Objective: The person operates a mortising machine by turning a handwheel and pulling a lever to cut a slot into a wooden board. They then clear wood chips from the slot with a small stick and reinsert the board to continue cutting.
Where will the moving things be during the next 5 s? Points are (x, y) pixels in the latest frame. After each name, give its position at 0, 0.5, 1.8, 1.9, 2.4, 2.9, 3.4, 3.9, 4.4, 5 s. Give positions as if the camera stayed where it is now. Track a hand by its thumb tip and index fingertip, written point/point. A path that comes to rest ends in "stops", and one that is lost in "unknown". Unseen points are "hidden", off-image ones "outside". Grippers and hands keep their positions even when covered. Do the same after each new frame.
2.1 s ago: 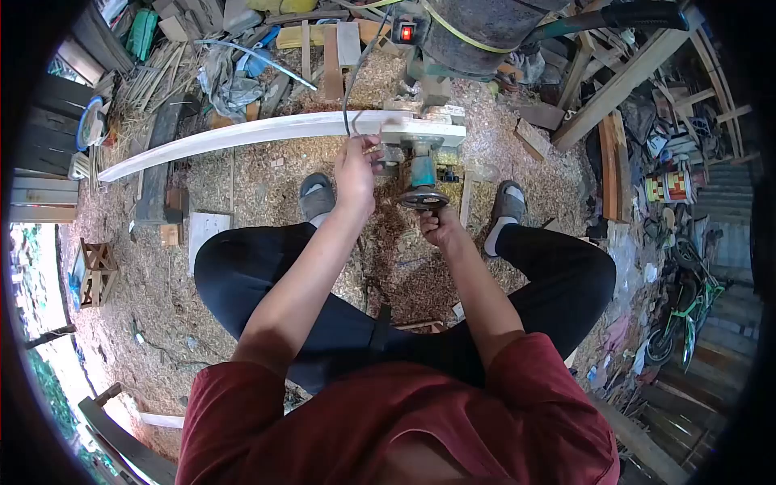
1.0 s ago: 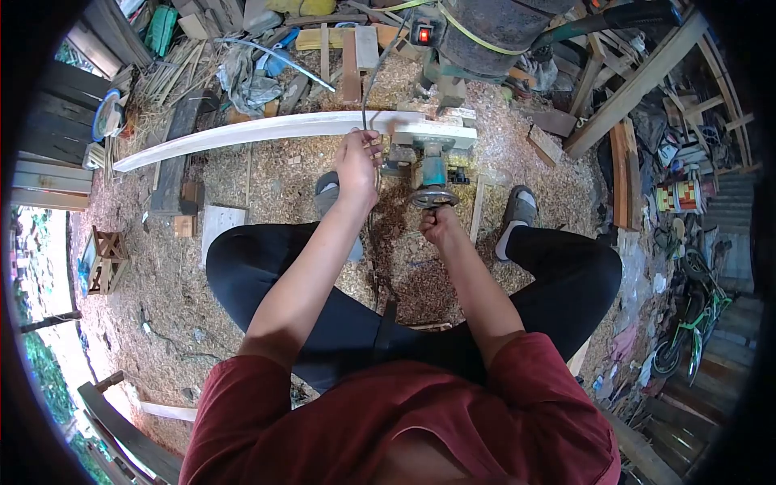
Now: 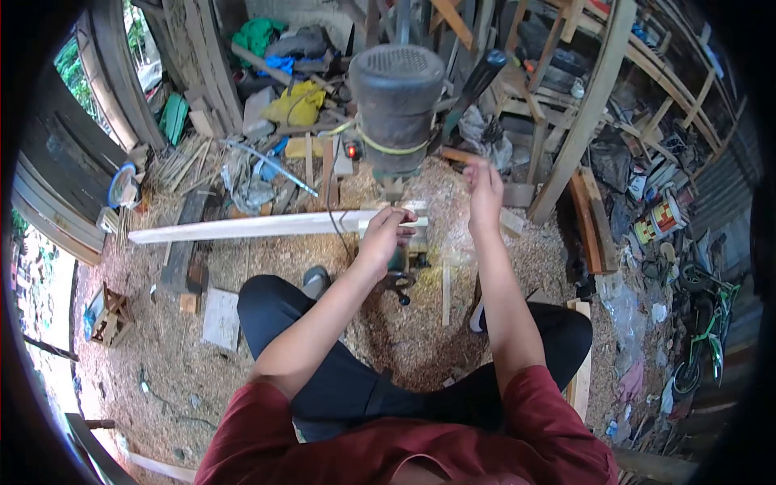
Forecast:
green lever with black grip: (469, 95) (484, 88) (443, 209) (446, 220) (434, 225) (447, 234) (440, 234) (435, 232) (432, 224) (441, 243)
left hand: (399, 213)/(411, 218) (423, 206)/(436, 208) (411, 256)/(419, 261) (408, 255)/(417, 261) (387, 242)/(395, 244) (395, 264)/(382, 255) (397, 272)/(385, 257) (383, 252)/(371, 239) (387, 253)/(370, 241) (391, 287)/(377, 269)
right hand: (480, 163)/(468, 161) (528, 49)/(468, 76) (459, 251)/(467, 221) (448, 258)/(446, 249) (452, 235)/(444, 273) (463, 244)/(460, 267) (453, 253)/(454, 264) (442, 263)/(433, 285) (438, 263)/(431, 279) (435, 269)/(429, 289)

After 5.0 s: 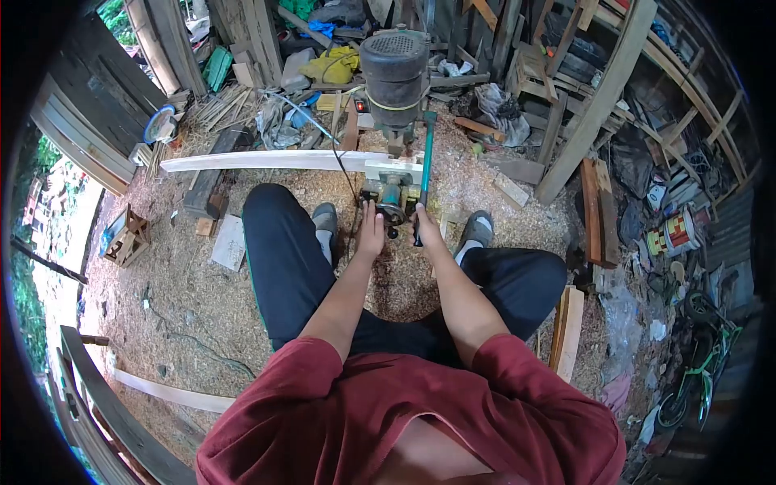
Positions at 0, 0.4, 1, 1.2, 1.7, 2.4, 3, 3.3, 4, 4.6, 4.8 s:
green lever with black grip: (426, 176) (429, 154) (420, 42) (418, 37) (402, 62) (402, 62) (402, 62) (402, 62) (402, 62) (424, 36) (409, 103)
left hand: (379, 213)/(371, 199) (376, 211)/(372, 198) (401, 230)/(371, 198) (401, 238)/(369, 196) (394, 229)/(370, 197) (389, 227)/(373, 200) (385, 230)/(373, 204) (383, 230)/(372, 204) (388, 223)/(372, 198) (390, 148)/(392, 135) (399, 171)/(404, 160)
right hand: (419, 201)/(412, 220) (422, 185)/(427, 167) (458, 34)/(430, 35) (457, 31)/(429, 35) (426, 123)/(409, 132) (423, 132)/(408, 144) (417, 134)/(402, 145) (412, 134)/(398, 145) (423, 116)/(418, 119) outside (467, 115)/(427, 108)

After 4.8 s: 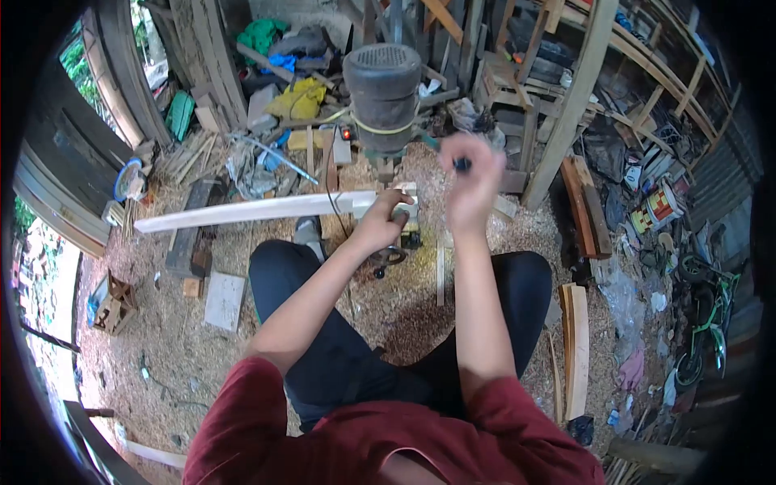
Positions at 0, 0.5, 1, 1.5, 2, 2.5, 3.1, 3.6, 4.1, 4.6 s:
green lever with black grip: (449, 155) (414, 144) (413, 147) (421, 163) (426, 202) (423, 208) (427, 186) (436, 74) (413, 81) (413, 81)
small thin wooden stick: (440, 274) (440, 274) (440, 274) (440, 274) (440, 274) (440, 274) (440, 274) (440, 274) (440, 255) (440, 269)
left hand: (406, 214)/(409, 201) (418, 240)/(424, 231) (390, 223)/(398, 211) (373, 221)/(381, 213) (375, 224)/(384, 217) (382, 254)/(376, 239) (388, 230)/(391, 221) (400, 253)/(370, 233) (397, 246)/(397, 236) (408, 245)/(410, 238)
right hand: (497, 158)/(446, 150) (421, 126)/(418, 119) (432, 167)/(438, 173) (429, 185)/(442, 201) (436, 229)/(430, 253) (423, 239)/(424, 248) (437, 205)/(425, 203) (463, 48)/(429, 55) (432, 266)/(440, 265) (434, 292)/(444, 287)

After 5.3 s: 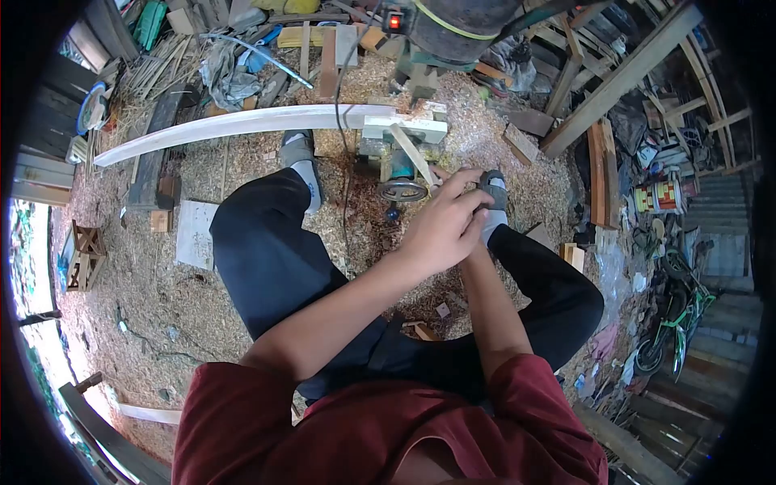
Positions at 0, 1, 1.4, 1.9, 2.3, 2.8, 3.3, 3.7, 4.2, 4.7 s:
small thin wooden stick: (412, 154) (424, 144) (440, 137) (423, 137) (450, 213) (435, 217) (437, 219) (438, 219) (438, 219) (433, 244)
left hand: (481, 214)/(484, 203) (462, 214)/(463, 199) (463, 213)/(463, 197) (458, 216)/(459, 200) (418, 203)/(409, 183) (381, 183)/(381, 192) (372, 179)/(383, 185) (365, 177)/(379, 184) (364, 177)/(377, 189) (445, 130)/(442, 131)
right hand: (452, 201)/(457, 189) (435, 183)/(442, 165) (431, 181)/(434, 167) (433, 175)/(433, 163) (452, 228)/(463, 224) (428, 220)/(432, 219) (431, 222)/(434, 224) (434, 222)/(434, 224) (433, 220)/(434, 222) (496, 127)/(482, 125)

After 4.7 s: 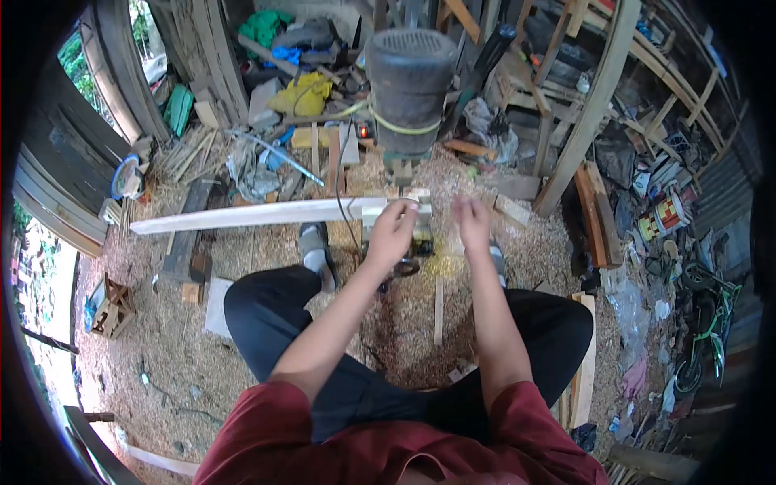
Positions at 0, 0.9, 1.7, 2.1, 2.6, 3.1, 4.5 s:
green lever with black grip: (475, 78) (488, 166) (465, 177) (470, 182) (458, 196) (454, 218) (491, 99)
left hand: (413, 209)/(414, 210) (453, 216)/(453, 192) (447, 215)/(465, 167) (430, 213)/(453, 167) (407, 255)/(423, 216) (409, 231)/(413, 219) (361, 225)/(375, 226)
right hand: (465, 199)/(455, 200) (569, 151)/(471, 152) (499, 174)/(489, 160) (473, 196)/(476, 204) (452, 220)/(466, 233) (444, 260)/(452, 271) (534, 77)/(479, 91)

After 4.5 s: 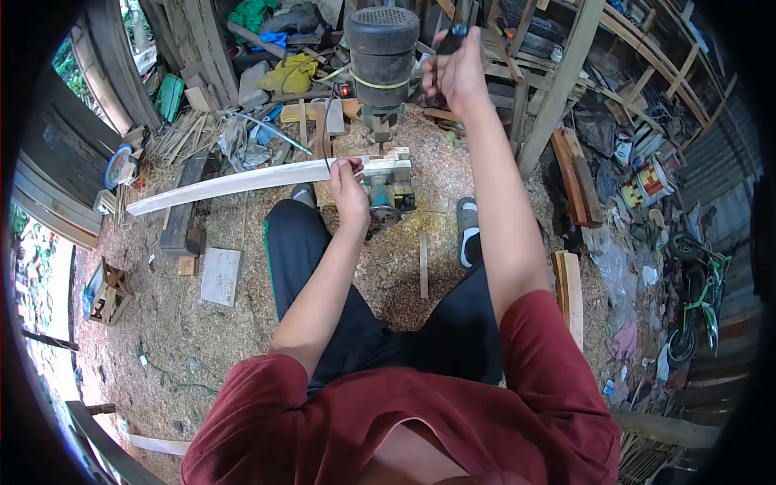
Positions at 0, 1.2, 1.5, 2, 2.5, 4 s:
green lever with black grip: (446, 51) (419, 49) stops
left hand: (343, 161)/(355, 162) (349, 209)/(364, 221) (346, 211)/(361, 220) (348, 207)/(360, 219) (347, 207)/(359, 216) (346, 218)/(359, 219)
right hand: (475, 28)/(434, 43) (384, 170)/(378, 158) (387, 175)/(381, 162) (380, 179)/(375, 166) (383, 181)/(377, 167) (390, 185)/(382, 169)

